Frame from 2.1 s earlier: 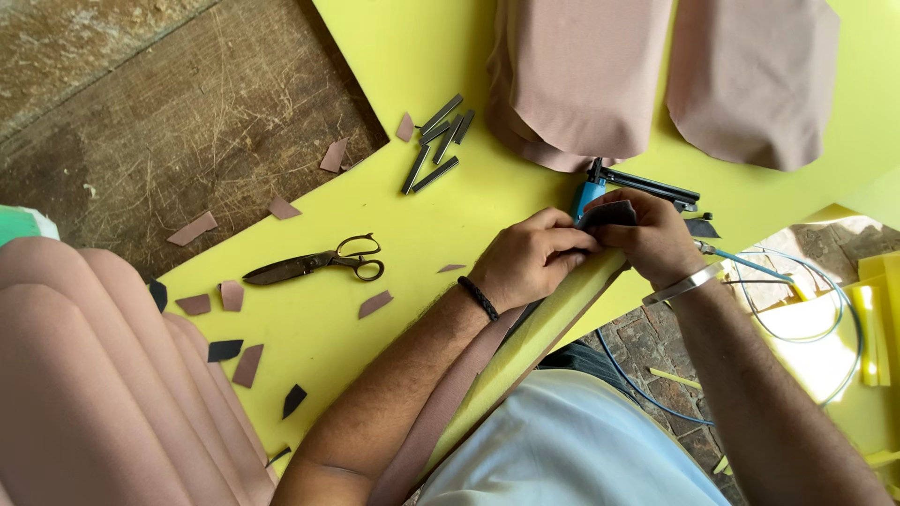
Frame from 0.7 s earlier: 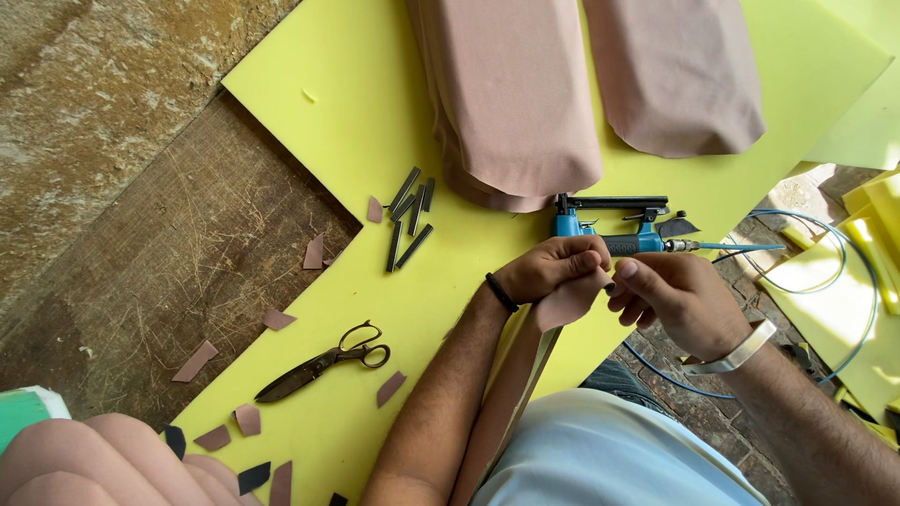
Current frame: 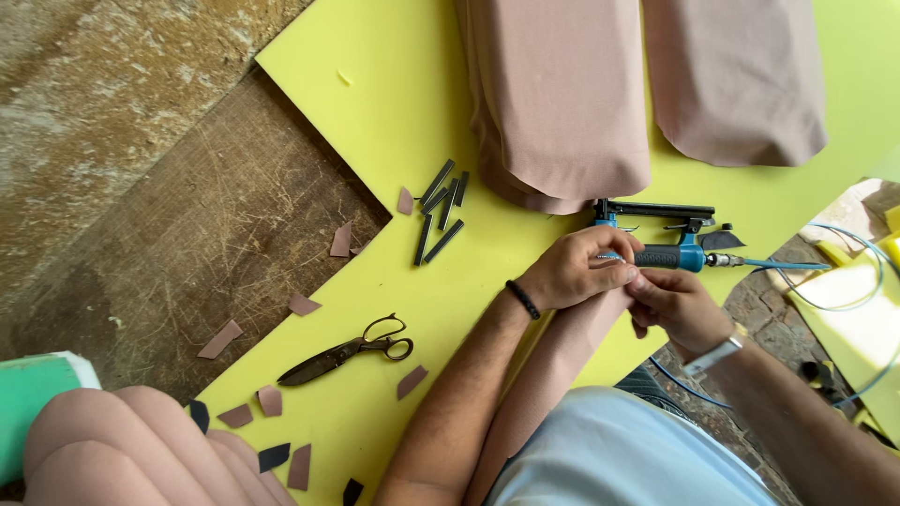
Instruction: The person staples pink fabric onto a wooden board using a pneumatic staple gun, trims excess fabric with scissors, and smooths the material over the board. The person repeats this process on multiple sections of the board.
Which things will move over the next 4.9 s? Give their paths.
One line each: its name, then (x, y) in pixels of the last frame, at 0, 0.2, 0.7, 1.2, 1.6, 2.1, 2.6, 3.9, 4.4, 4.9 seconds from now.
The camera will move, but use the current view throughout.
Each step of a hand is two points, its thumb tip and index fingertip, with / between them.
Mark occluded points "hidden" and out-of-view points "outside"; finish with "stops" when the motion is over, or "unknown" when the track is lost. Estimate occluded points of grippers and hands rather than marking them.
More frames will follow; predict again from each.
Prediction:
wooden board covered in pink fabric: (548, 365) (518, 379) (506, 385) (511, 393) (514, 392) (505, 393) (488, 402) (489, 388) stops
blue pneumatic staple gun: (647, 236) (647, 236) (628, 242) (652, 282) (628, 286) (664, 267) (746, 242) (783, 248) (726, 241) (713, 238)
left hand: (632, 271)/(632, 256) (586, 263)/(579, 242) (537, 241)/(519, 233) (546, 251)/(519, 230) (532, 255)/(517, 230) (536, 258)/(504, 223) (536, 267)/(529, 247) (710, 261)/(704, 263) (670, 260)/(665, 272) (636, 253)/(658, 293)
right hand: (633, 280)/(622, 293) (584, 262)/(578, 278) (610, 277)/(619, 212) (619, 308)/(617, 281) (599, 304)/(600, 291) (638, 291)/(628, 271) (743, 252)/(684, 221) (753, 273)/(723, 251) (717, 251)/(682, 235) (715, 250)/(663, 238)

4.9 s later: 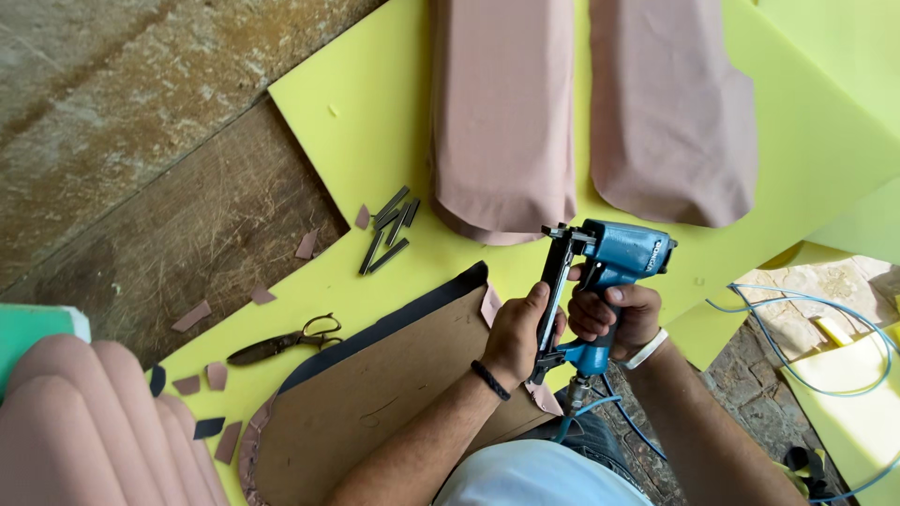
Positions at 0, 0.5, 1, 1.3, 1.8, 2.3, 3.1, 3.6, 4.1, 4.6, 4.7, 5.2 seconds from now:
wooden board covered in pink fabric: (394, 394) (414, 406) (392, 414) (399, 424) (419, 400) (416, 394) (401, 410) (384, 401) (388, 409) (382, 402) (370, 406) (309, 328)
blue pneumatic staple gun: (598, 278) (583, 282) (583, 296) (583, 296) (583, 296) (583, 296) (583, 296) (578, 289) (458, 293) (512, 281) (540, 284) (582, 276)
left hand: (542, 286)/(565, 327) (430, 305)/(417, 292) (397, 321)/(390, 320) (407, 314)/(426, 326) (476, 270)/(491, 285) (493, 276)/(487, 296) (454, 281)/(451, 266) (414, 269)/(396, 256) (413, 280)/(396, 264) (419, 287)/(390, 262) (406, 289)/(379, 264) (113, 353)/(114, 348)
right hand: (615, 292)/(573, 276) (574, 307)/(579, 260) (477, 296)/(498, 276) (475, 310)/(481, 291) (488, 314)/(502, 307) (470, 298)/(482, 327) (462, 279)/(454, 300) (568, 321)/(594, 271) (465, 324)/(474, 323) (509, 313)/(522, 294) (540, 318)/(554, 272) (313, 311)/(327, 270)

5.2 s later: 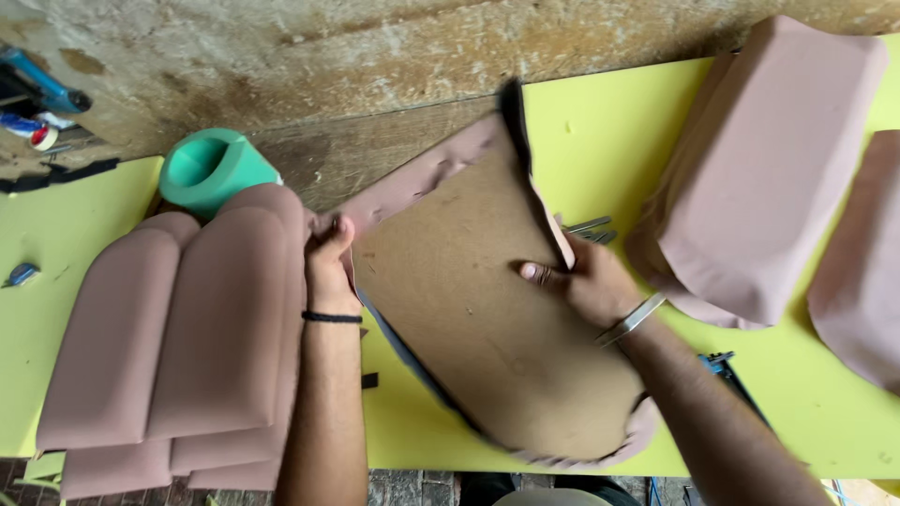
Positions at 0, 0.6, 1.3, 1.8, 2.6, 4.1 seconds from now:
wooden board covered in pink fabric: (471, 288) (518, 300) (477, 305) (487, 297) (521, 293) (510, 305)
blue pneumatic staple gun: (728, 377) (728, 377) (728, 377) (728, 377) (729, 387) (509, 381)
left hand: (348, 220)/(343, 217) (382, 367)/(415, 353) (382, 347)/(381, 328) (384, 344)/(372, 335) (402, 358)/(404, 328) (382, 397)/(404, 347)
right hand: (525, 274)/(538, 248) (445, 340)/(424, 302) (396, 346)/(401, 356) (387, 345)/(391, 373) (664, 376)/(722, 358) (498, 410)/(512, 391)

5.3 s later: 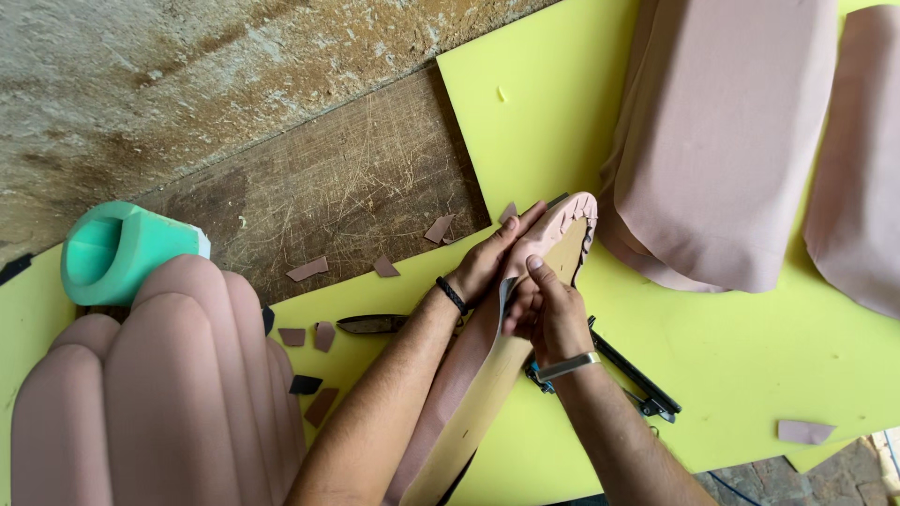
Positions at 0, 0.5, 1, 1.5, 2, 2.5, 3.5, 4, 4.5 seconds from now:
wooden board covered in pink fabric: (485, 358) (472, 354) (466, 359) (489, 349) (501, 350) (496, 348) (484, 373) (485, 356) (488, 355)
blue pneumatic staple gun: (612, 372) (612, 372) (612, 372) (573, 366) (625, 282) (600, 269) (628, 352) (619, 323) (587, 282)
left hand: (512, 218)/(544, 204) (520, 228)/(528, 195) (526, 240)/(523, 196) (531, 233)/(525, 202) (535, 240)/(512, 214) (528, 248)/(507, 208) (537, 287)/(526, 225) (507, 293)/(502, 226) (508, 296)/(504, 228)
right hand: (538, 257)/(525, 289) (534, 267)/(526, 275) (540, 237)/(531, 236) (563, 389)/(591, 359) (605, 304)/(603, 293) (584, 290)/(583, 289) (560, 256)/(536, 265) (614, 348)/(643, 296) (582, 296)/(586, 270)

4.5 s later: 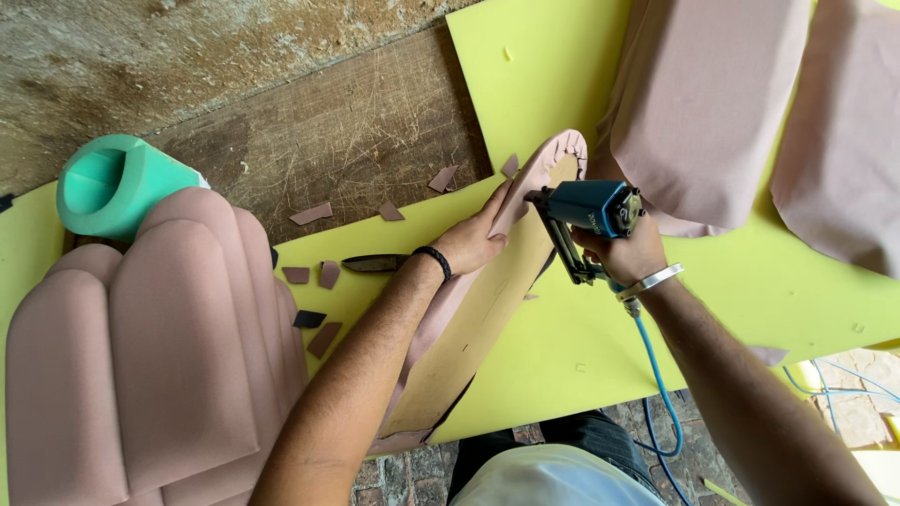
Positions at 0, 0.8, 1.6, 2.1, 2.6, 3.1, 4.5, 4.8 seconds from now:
wooden board covered in pink fabric: (485, 295) (487, 303) (489, 302) (492, 287) (486, 288) (489, 287) (501, 279) (499, 276)
blue pneumatic staple gun: (584, 218) (568, 297) (585, 315) (571, 295) (566, 266) (536, 295) (591, 325) (570, 305)
left hand: (506, 240)/(506, 176) (472, 270)/(485, 238) (506, 291)/(494, 226) (482, 286)/(483, 226) (479, 280)/(479, 218) (472, 291)/(479, 217) (464, 324)/(462, 258) (455, 325)/(457, 262)
right hand: (576, 237)/(580, 215) (563, 302)/(573, 279) (529, 269)/(511, 275) (573, 325)/(589, 282) (555, 284)/(566, 261) (529, 313)/(536, 283) (510, 315)/(530, 316) (571, 335)/(593, 293)

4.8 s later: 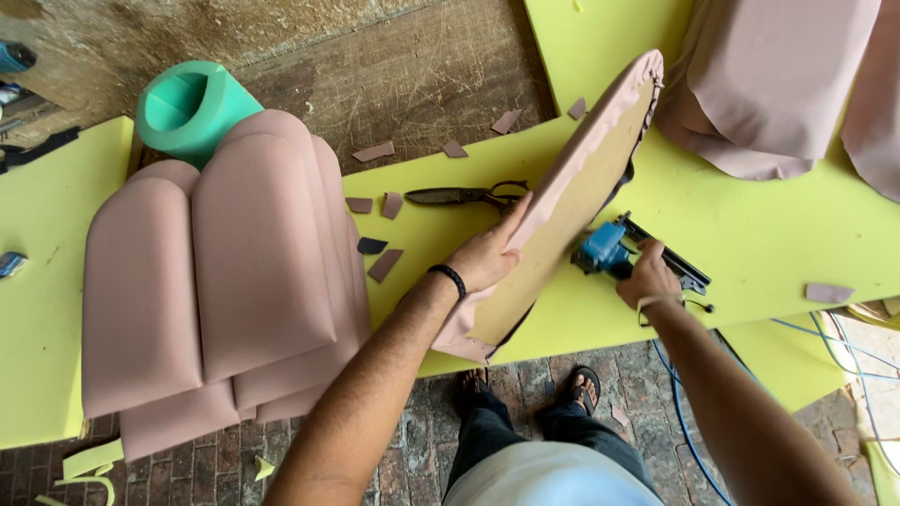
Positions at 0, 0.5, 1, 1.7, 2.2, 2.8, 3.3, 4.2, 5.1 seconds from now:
wooden board covered in pink fabric: (562, 211) (562, 208) (559, 207) (553, 208) (550, 207) (550, 210) (567, 213) (505, 119) (542, 244)
blue pneumatic staple gun: (624, 253) (589, 237) (563, 287) (544, 287) (533, 317) (511, 338) (661, 251) (654, 254) (654, 254)
left hand: (514, 259)/(520, 197) (517, 251)/(525, 185) (488, 259)/(498, 215) (487, 287)/(485, 220) (495, 323)/(485, 228) (453, 251)/(477, 233) (504, 318)/(492, 257) (417, 232)/(428, 203) (564, 194)/(550, 174)
right hand: (622, 285)/(646, 245) (585, 270)/(589, 253) (561, 319)/(564, 310) (548, 318)/(556, 303) (532, 344)/(540, 330) (525, 371)/(536, 355) (649, 282)/(660, 232) (555, 64)/(561, 82) (632, 173)/(616, 178)

